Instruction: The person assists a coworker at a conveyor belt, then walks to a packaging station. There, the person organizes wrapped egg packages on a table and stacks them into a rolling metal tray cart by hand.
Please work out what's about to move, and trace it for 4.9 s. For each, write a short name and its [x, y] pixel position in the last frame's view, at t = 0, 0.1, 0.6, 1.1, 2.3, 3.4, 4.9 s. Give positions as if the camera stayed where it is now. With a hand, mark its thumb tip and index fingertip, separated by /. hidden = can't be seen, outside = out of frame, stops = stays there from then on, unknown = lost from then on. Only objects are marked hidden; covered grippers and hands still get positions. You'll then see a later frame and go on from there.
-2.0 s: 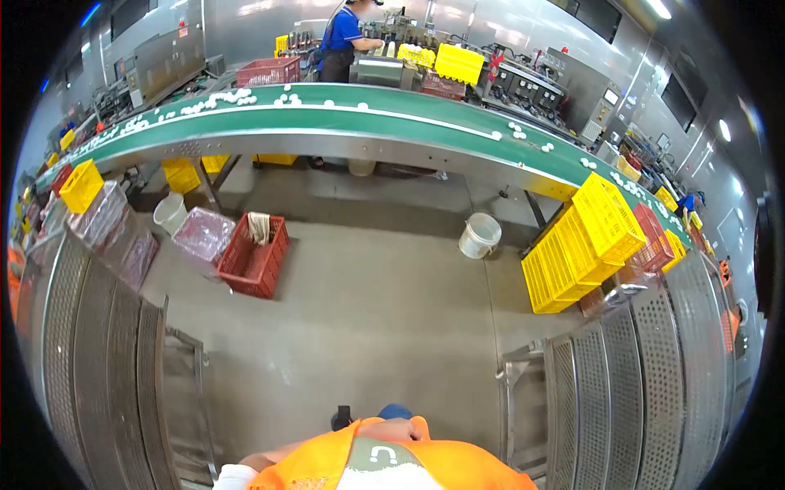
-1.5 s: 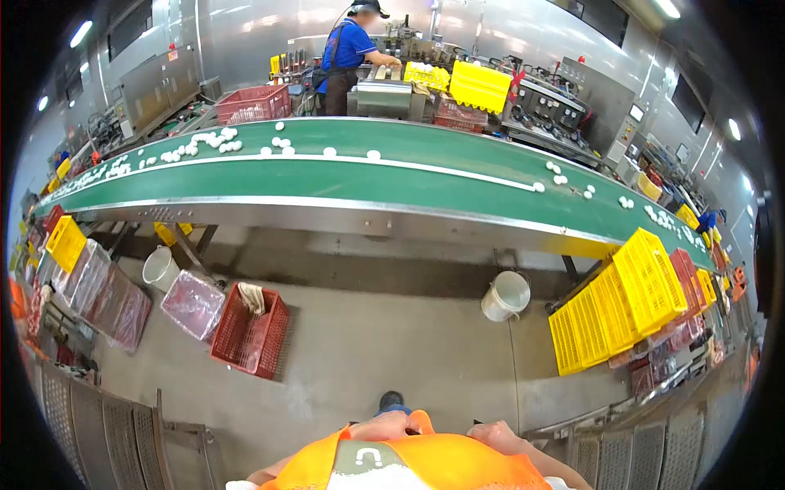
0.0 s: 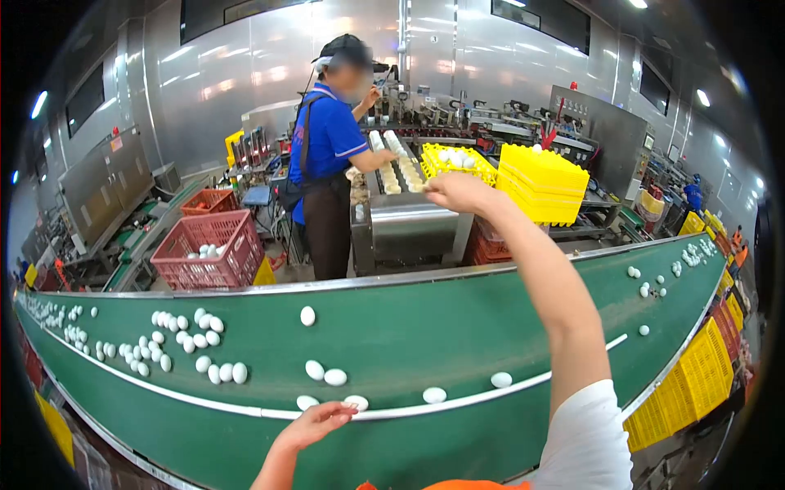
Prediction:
small black device: hidden hidden hidden [171, 177] [130, 175] [210, 287] hidden
left hand: [346, 418]/[353, 406] [347, 413]/[353, 403] [323, 404]/[326, 391] [159, 191]/[156, 173] [124, 182]/[131, 181] [195, 283]/[205, 280] [145, 385]/[154, 384]
right hand: [430, 197]/[432, 197] [409, 189]/[411, 190] [370, 208]/[369, 206] [189, 199]/[182, 170] [128, 194]/[135, 162] [216, 300]/[213, 286] [254, 423]/[258, 425]

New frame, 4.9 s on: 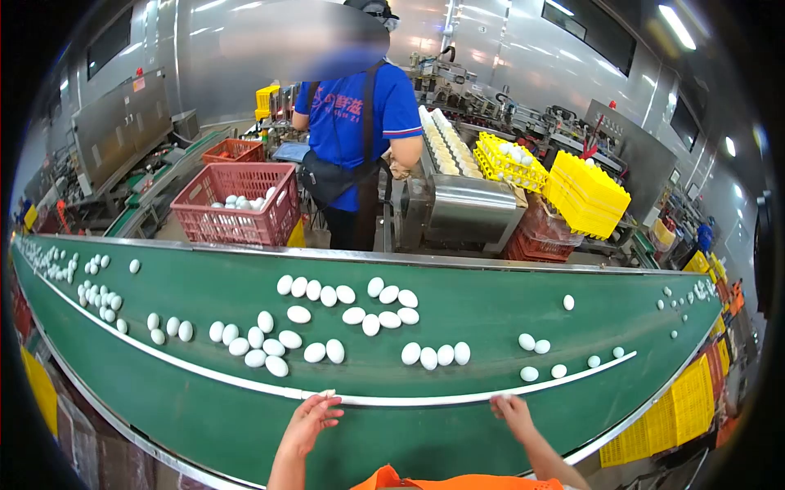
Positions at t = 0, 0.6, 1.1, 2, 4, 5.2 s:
left hand: [324, 401]/[331, 394] [312, 423]/[321, 414] [233, 222]/[225, 199] [248, 329]/[239, 298] unknown
right hand: [498, 399]/[492, 401] outside/[447, 482] outside outside unknown

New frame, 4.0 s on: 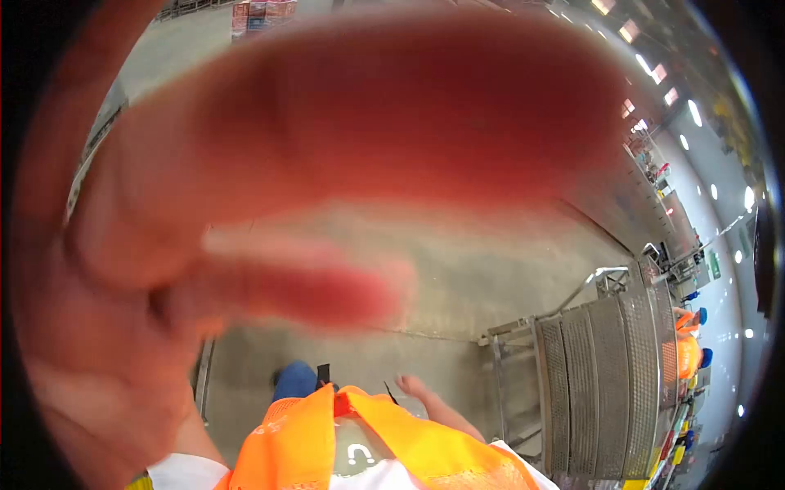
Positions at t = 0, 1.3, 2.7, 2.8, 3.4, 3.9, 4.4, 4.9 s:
left hand: [69, 148]/[168, 10] [186, 55]/[184, 59] [115, 98]/[113, 101] [110, 94]/[107, 97] [78, 98]/[77, 101] [62, 126]/[61, 128] stops
right hand: [393, 379]/[397, 381] [280, 46]/[283, 49] [159, 64]/[162, 66] [159, 64]/[162, 66] [122, 63]/[125, 63] [78, 90]/[79, 93] [65, 116]/[66, 119] [41, 157]/[41, 159]

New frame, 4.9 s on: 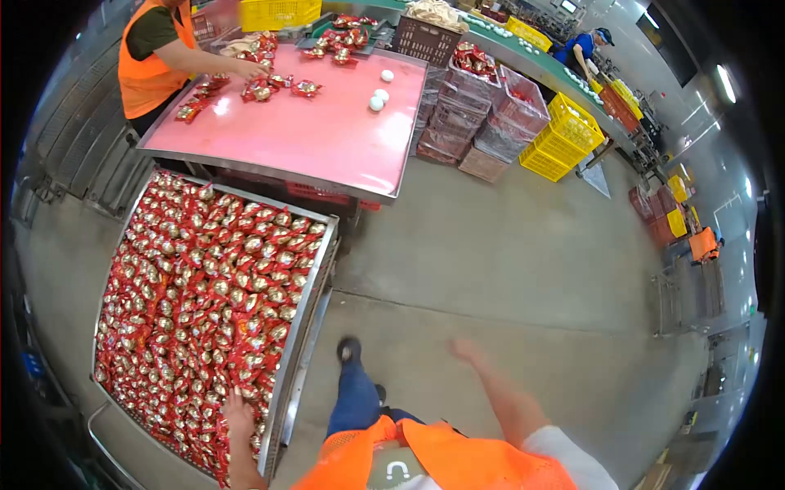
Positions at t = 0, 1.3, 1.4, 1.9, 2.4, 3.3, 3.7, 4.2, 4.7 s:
white egg: [375, 104] [375, 104] [375, 104] [375, 104] [375, 104] [375, 104] [375, 104] [375, 104] [390, 93]
red and gold egg packet: [305, 88] [309, 77] [309, 77] [311, 75] [295, 73] [296, 102] [303, 107] [304, 117] [304, 117]
red and gold egg packet: hidden hidden hidden [336, 67] [396, 54] hidden hidden [392, 46] [392, 46]
bunch of red and gold egg packets: [334, 49] [337, 65] [328, 80] [306, 86] [306, 86] [306, 86] [306, 86] hidden hidden
left hand: [244, 405]/[233, 388] [326, 81]/[315, 72] [323, 83]/[314, 74] [344, 81]/[331, 67] [312, 91]/[307, 83] [311, 113]/[292, 104] [317, 117]/[298, 110] [332, 115]/[316, 111] [396, 92]/[391, 86]
right hand: [442, 345]/[447, 345] [337, 53]/[338, 48] [330, 61]/[329, 58] [326, 48]/[320, 47] [388, 56]/[382, 49] [300, 47]/[299, 42] [323, 62]/[312, 58] [364, 69]/[359, 64] [400, 87]/[388, 79]

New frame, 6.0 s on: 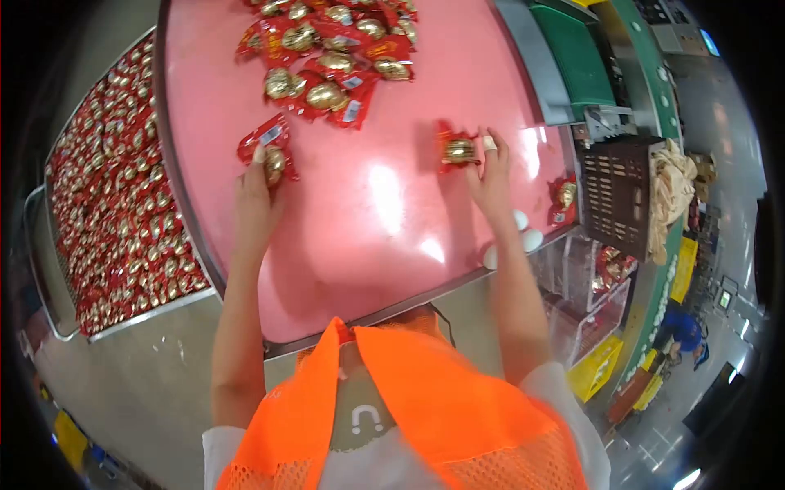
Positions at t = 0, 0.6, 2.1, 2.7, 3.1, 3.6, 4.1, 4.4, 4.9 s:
red and gold egg packet: [272, 159] [271, 179] [327, 202] [327, 202] [327, 202] [327, 202] [322, 211] [327, 203] [324, 210]
red and gold egg packet: [457, 149] hidden [545, 181] stops
red and gold egg packet: hidden hidden [362, 190] [362, 190] [362, 190] [362, 190] [349, 198] [349, 198] [348, 212]
red and gold egg packet: [326, 97] [326, 97] [403, 111] [391, 179] [391, 179] [391, 179] [386, 184] [386, 177] [380, 186]
red and gold egg packet: [282, 85] [282, 85] [282, 85] [275, 188] [288, 197] [288, 197] [273, 211] [279, 199] [275, 222]
red and gold egg packet: hidden hidden hidden [342, 34] [340, 20] [246, 126] [249, 202] [265, 180] [259, 198]
red and gold egg packet: hidden hidden hidden hidden [420, 93] [445, 148] [412, 150] [392, 160] [382, 196]
left hand: [280, 187]/[262, 147] [252, 179]/[263, 170] [310, 183]/[294, 156] [298, 195]/[271, 199] [340, 49]/[336, 24] [237, 132]/[235, 125] [277, 229]/[250, 194] [310, 217]/[308, 178] [303, 225]/[308, 202]
right hand: [465, 157]/[473, 135] [503, 148]/[506, 125] [395, 149]/[398, 121] [383, 135]/[396, 110] [421, 107]/[425, 89] [445, 162]/[449, 149] [383, 223]/[369, 177] [370, 211]/[352, 173] [365, 225]/[349, 184]

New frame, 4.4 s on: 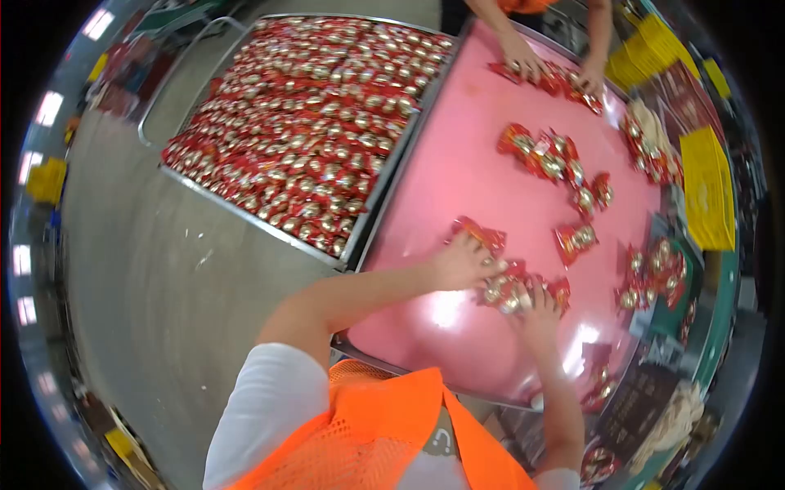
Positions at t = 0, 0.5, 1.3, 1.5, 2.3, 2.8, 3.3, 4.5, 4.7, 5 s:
red and gold egg packet: [495, 289] [493, 292] [220, 145] [231, 156] hidden hidden hidden hidden hidden hidden
red and gold egg packet: [512, 298] [506, 306] [228, 148] [239, 159] hidden hidden hidden hidden hidden hidden
red and gold egg packet: [527, 300] [525, 304] [249, 149] hidden hidden hidden hidden hidden hidden hidden
red and gold egg packet: [488, 263] [473, 274] [198, 141] hidden hidden hidden hidden hidden hidden hidden
red and gold egg packet: [472, 239] [460, 246] [196, 138] hidden hidden hidden hidden hidden hidden hidden
red and gold egg packet: [553, 295] [536, 313] [252, 141] hidden hidden hidden hidden hidden hidden hidden
red and gold egg packet: [578, 240] [578, 240] [578, 240] [578, 240] [584, 240] [588, 240] [522, 249] [500, 240] [506, 250] hidden
red and gold egg packet: hidden hidden hidden hidden hidden [627, 288] [581, 292] [537, 285] stops
red and gold egg packet: hidden hidden hidden hidden hidden hidden [610, 272] [610, 272] [610, 265] [585, 298]
left hand: [480, 289]/[500, 264] [474, 289]/[488, 279] [213, 154]/[219, 134] [224, 161]/[233, 146] [316, 152]/[326, 126] [588, 250]/[593, 231] [506, 271]/[526, 263] [487, 240]/[481, 228] [532, 231]/[536, 212] [588, 218]/[596, 190]
right hand: [508, 314]/[521, 283] [502, 321]/[518, 289] [234, 160]/[236, 137] [235, 169]/[249, 150] [524, 282]/[542, 267] [628, 284]/[639, 291] [594, 307]/[598, 291] [559, 280]/[571, 276] [597, 264]/[610, 262] [591, 308]/[599, 310]

